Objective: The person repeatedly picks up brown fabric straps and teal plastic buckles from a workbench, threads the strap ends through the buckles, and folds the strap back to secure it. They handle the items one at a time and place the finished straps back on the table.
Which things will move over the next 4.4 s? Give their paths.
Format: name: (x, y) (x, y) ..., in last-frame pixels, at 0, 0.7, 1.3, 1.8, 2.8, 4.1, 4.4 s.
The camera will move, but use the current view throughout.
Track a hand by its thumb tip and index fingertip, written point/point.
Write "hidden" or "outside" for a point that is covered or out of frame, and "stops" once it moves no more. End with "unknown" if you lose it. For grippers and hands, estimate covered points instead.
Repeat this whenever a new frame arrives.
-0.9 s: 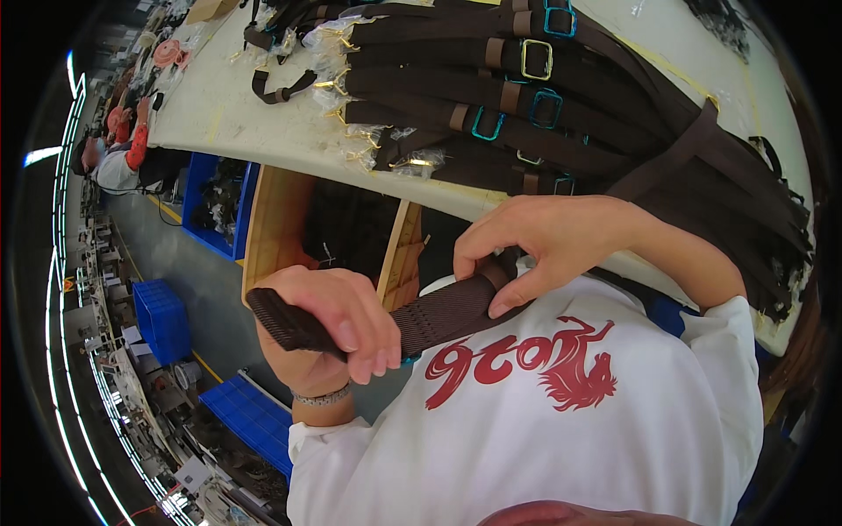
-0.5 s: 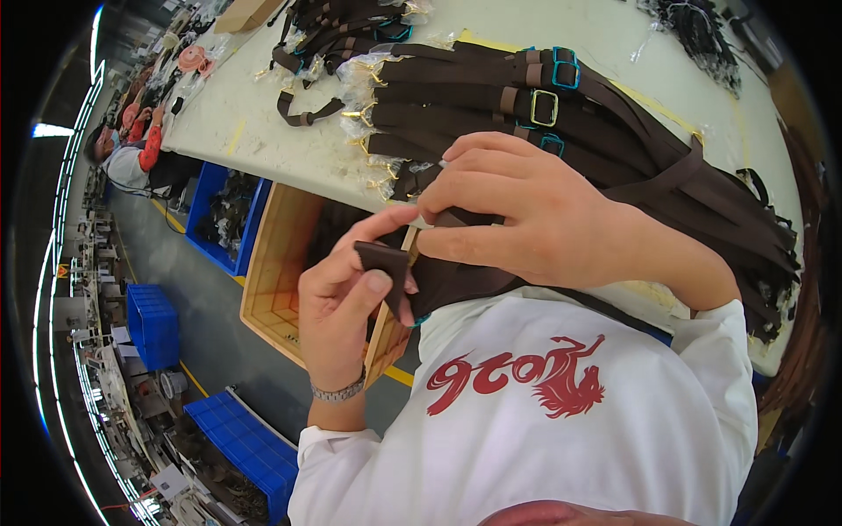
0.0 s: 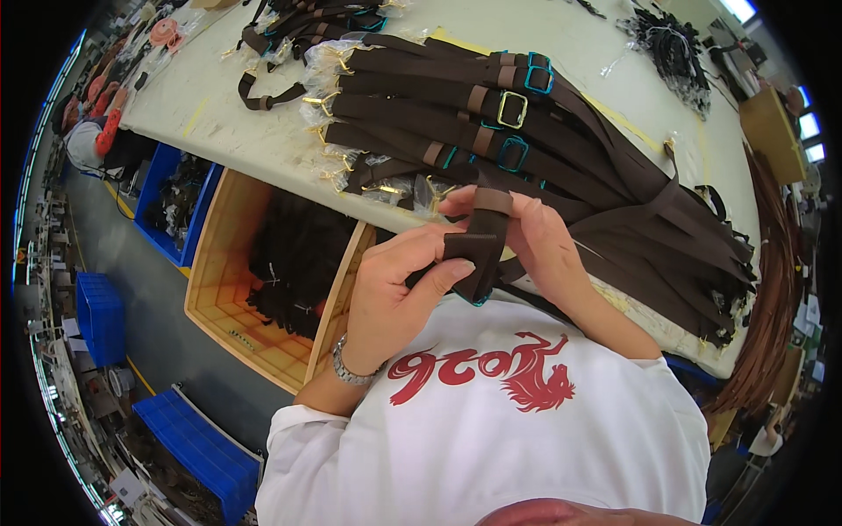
brown fabric strap with teal buckle: (479, 256) (479, 258) (497, 267) (483, 261) (482, 266) (442, 310) (446, 324)
left hand: (465, 266)/(465, 249) (466, 252)/(474, 257) (477, 267)/(472, 253) (477, 273)/(473, 278) (477, 233)/(462, 241) (355, 272)/(370, 281) (382, 267)/(384, 298)
right hand: (512, 200)/(472, 209) (493, 216)/(452, 216) (475, 233)/(475, 237) (497, 186)/(470, 224) (494, 211)/(459, 226) (450, 329)/(450, 308) (471, 341)/(472, 328)

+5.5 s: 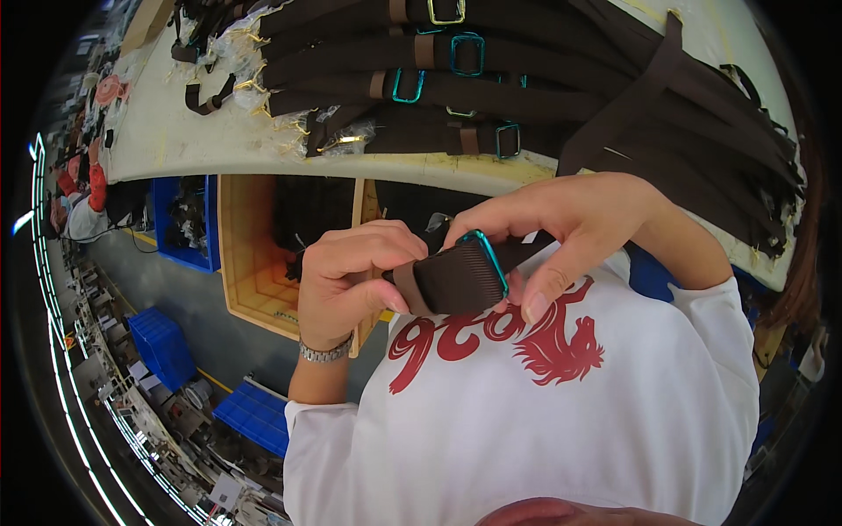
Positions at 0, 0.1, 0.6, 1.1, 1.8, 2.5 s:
brown fabric strap with teal buckle: (467, 275) (454, 282) (465, 246) (503, 339) (511, 228) outside
left hand: (418, 312)/(416, 271) (411, 302)/(415, 267) (467, 321)/(444, 239) (443, 370)/(439, 313) (303, 206)/(323, 221) outside
right hand: (494, 301)/(472, 285) (475, 299)/(488, 301) (458, 285)/(495, 299) (581, 368)/(602, 362) (632, 289)/(624, 293) unknown

